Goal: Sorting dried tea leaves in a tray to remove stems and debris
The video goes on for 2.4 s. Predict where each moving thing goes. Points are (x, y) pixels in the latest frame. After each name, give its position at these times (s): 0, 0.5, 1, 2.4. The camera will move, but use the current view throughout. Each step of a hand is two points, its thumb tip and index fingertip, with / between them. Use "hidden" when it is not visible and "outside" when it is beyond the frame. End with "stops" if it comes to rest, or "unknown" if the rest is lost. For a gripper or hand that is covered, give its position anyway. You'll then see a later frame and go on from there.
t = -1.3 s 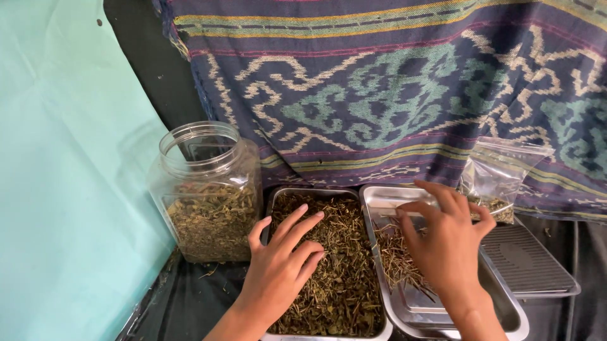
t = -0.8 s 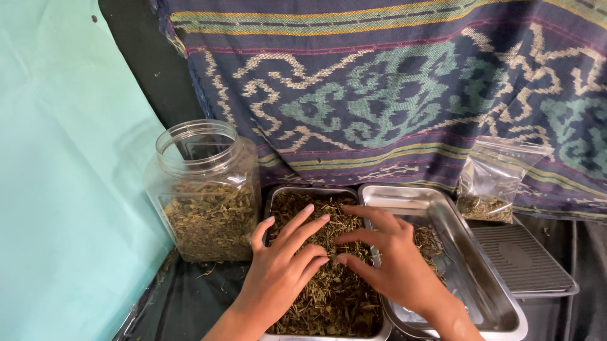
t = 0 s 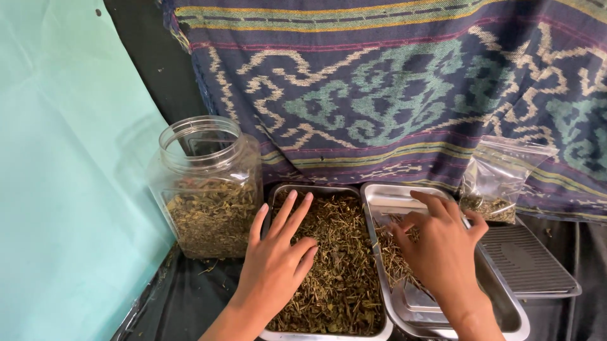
dried tea stem: hidden hidden (336, 261) (340, 242)
left hand: (318, 249)/(313, 250) (321, 252)/(316, 253) (337, 272)/(323, 271) (312, 236)/(313, 230)
right hand: (388, 229)/(400, 235) (337, 265)/(343, 264) (339, 271)/(338, 258) (346, 244)/(341, 241)

